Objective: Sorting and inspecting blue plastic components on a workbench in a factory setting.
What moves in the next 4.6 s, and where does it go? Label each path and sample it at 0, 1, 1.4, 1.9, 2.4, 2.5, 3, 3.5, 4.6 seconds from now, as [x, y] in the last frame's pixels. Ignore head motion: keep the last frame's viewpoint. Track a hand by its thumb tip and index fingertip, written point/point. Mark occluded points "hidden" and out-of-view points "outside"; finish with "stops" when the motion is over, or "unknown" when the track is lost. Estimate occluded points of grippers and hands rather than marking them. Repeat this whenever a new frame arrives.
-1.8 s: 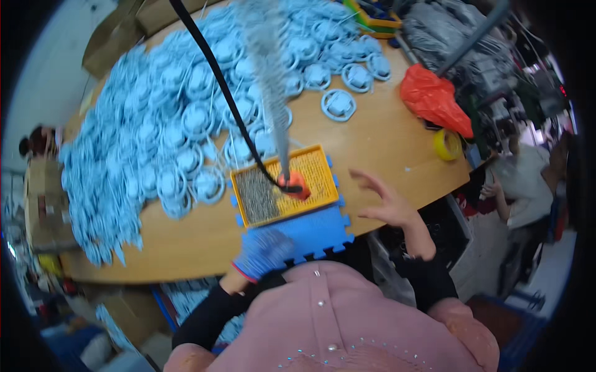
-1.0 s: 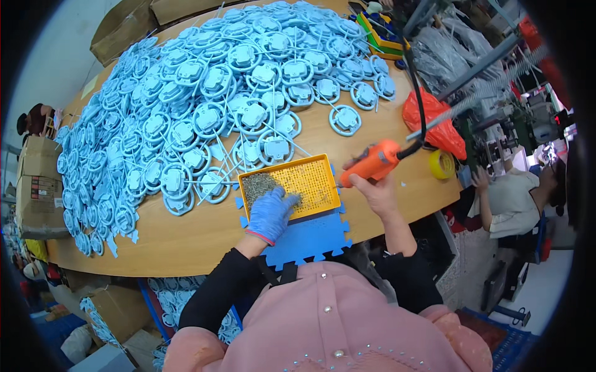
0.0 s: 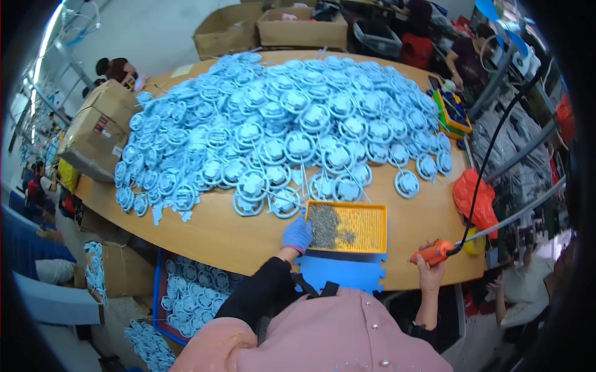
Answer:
orange electric screwdriver: [433, 253] [443, 256] [440, 247] [437, 243] [432, 273] [433, 265] [426, 209] [431, 221] [424, 259]
yellow tray of screws: [346, 228] [360, 218] [352, 232] [348, 236] stops
left hand: [307, 222]/[303, 219] [320, 221]/[316, 211] [313, 228]/[308, 217] [348, 173]/[348, 162] [374, 146]/[369, 126] [363, 156]/[359, 138] [321, 175]/[329, 157] [248, 276]/[239, 263] [175, 197]/[166, 192]
right hand: [417, 256]/[431, 241] [429, 259]/[440, 247] [422, 251]/[433, 238] [419, 242]/[434, 227] [415, 261]/[432, 250] [414, 255]/[431, 243] [404, 215]/[416, 197] [412, 240]/[417, 227] [398, 258]/[413, 242]

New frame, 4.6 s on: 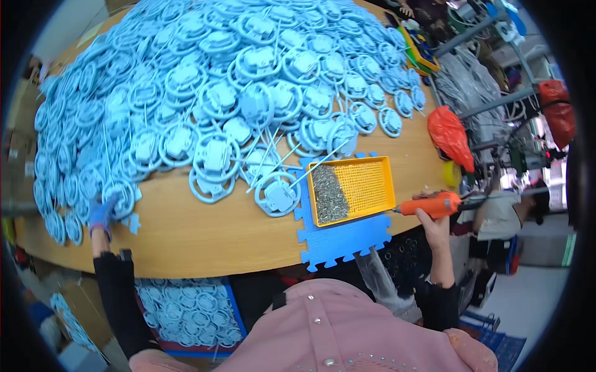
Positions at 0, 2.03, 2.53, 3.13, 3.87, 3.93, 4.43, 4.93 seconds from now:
blue plastic wheel with rod: [119, 198] [129, 216] [129, 160] [143, 155] hidden hidden hidden hidden
blue plastic wheel with rod: hidden hidden [103, 176] [103, 176] [103, 176] [103, 176] [103, 170] [96, 155]
small flat blue plastic cover: hidden [150, 116] [134, 156] [142, 152] hidden hidden hidden hidden
small flat blue plastic cover: hidden hidden hidden hidden hidden hidden [147, 115] [104, 153]
left hand: [115, 195]/[102, 191] [120, 217]/[124, 206] [125, 165]/[121, 158] [143, 164]/[139, 150] [108, 186]/[112, 199] [106, 184]/[115, 195] [114, 170]/[109, 183] [112, 157]/[113, 153]
right hand: [419, 211]/[429, 193] [148, 130]/[148, 125] [140, 159]/[136, 151] [152, 151]/[151, 145] [165, 110]/[168, 103] [149, 116]/[151, 106] [152, 124]/[150, 111] [116, 161]/[106, 151]

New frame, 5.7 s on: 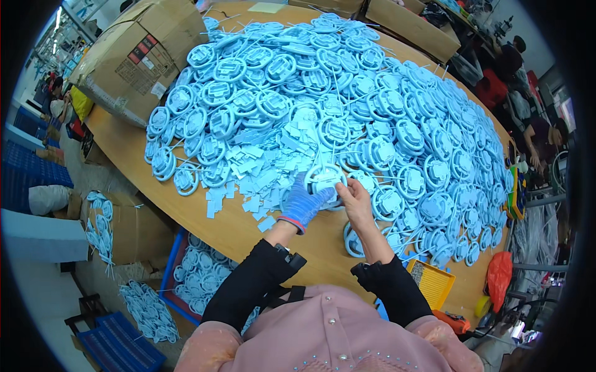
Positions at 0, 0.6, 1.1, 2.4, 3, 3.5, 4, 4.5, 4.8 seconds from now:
blue plastic wheel with rod: [333, 131] [329, 120] [220, 160] [276, 192] [290, 192] [305, 195] [444, 171] hidden hidden
blue plastic wheel with rod: [294, 199] [294, 199] [294, 199] [294, 199] [294, 199] [294, 199] [294, 199] [291, 204] [256, 196]
small flat blue plastic cover: hidden hidden hidden [312, 176] [294, 190] [306, 192] [445, 170] hidden hidden
left hand: [332, 189]/[314, 169] [337, 144]/[343, 121] [215, 152]/[222, 146] [273, 189]/[275, 183] [292, 195]/[286, 179] [309, 197]/[298, 184] [295, 211]/[273, 193] [292, 204]/[276, 187] [254, 202]/[248, 188]
right hand: [338, 183]/[340, 179] [353, 166]/[348, 151] [326, 185]/[325, 173] [318, 179]/[320, 171] [302, 203]/[304, 189] [316, 198]/[319, 193] [373, 191]/[371, 181] [298, 207]/[303, 189] [292, 174]/[297, 161]

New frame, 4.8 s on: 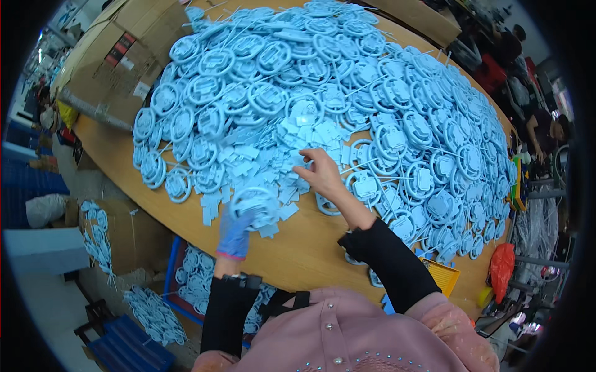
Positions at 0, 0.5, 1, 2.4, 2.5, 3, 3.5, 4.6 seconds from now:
blue plastic wheel with rod: [254, 206] [283, 171] [387, 156] hidden hidden hidden hidden hidden
small flat blue plastic cover: hidden [326, 156] [394, 163] hidden hidden hidden hidden hidden
left hand: [252, 212]/[245, 195] [276, 171]/[277, 160] [390, 166]/[381, 144] [446, 128]/[443, 90] [433, 111]/[425, 74] [411, 78]/[404, 57] [437, 132]/[430, 107] [294, 208]/[276, 187]
right hand: [291, 177]/[296, 162] [327, 162]/[327, 158] [399, 170]/[397, 170] [481, 159]/[472, 154] [481, 150]/[476, 144] [436, 97]/[441, 82] [458, 143]/[461, 119] [344, 134]/[344, 117]

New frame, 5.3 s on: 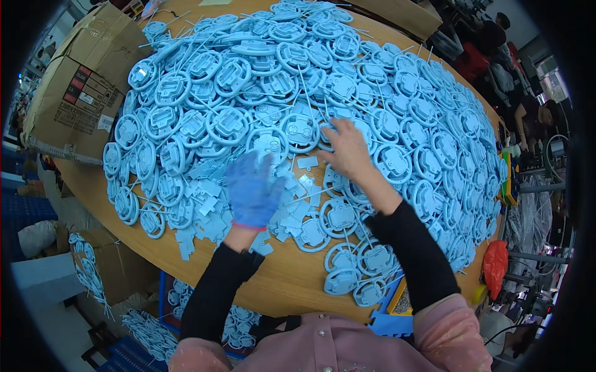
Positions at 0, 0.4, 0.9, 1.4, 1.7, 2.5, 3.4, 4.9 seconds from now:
blue plastic wheel with rod: [298, 131] [299, 126] [293, 101] [218, 179] [235, 226] [199, 218] [297, 153] [489, 130]
small flat blue plastic cover: hidden hidden hidden hidden hidden hidden [303, 179] [490, 129]
left hand: [280, 179]/[263, 153] [298, 143]/[301, 115] [277, 121]/[278, 102] [207, 173]/[208, 149] [223, 221]/[239, 204] [187, 213]/[194, 201] [288, 160]/[274, 138] [295, 179]/[286, 139]
right hand: [322, 157]/[326, 135] [361, 167]/[358, 148] [457, 196]/[475, 108] unknown

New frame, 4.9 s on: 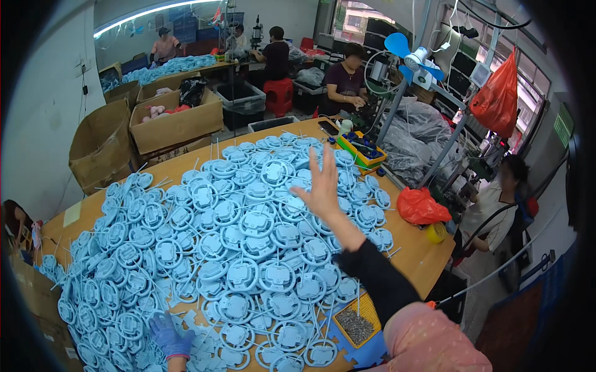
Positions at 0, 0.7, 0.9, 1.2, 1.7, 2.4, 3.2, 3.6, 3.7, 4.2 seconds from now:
left hand: [191, 333]/[164, 314] [176, 333]/[148, 312] [182, 328]/[162, 313] [176, 344]/[158, 324] [175, 359]/[156, 348] outside outside/[158, 371] outside/[167, 367] outside/[173, 364] [190, 345]/[194, 331]
right hand: [293, 187]/[316, 148] [330, 135]/[329, 134] [245, 229]/[242, 225] [180, 330]/[174, 318] [164, 321]/[163, 313] [148, 370]/[122, 353] [168, 352]/[172, 346] [169, 346]/[167, 344] [166, 346]/[162, 343] [182, 366]/[176, 360]

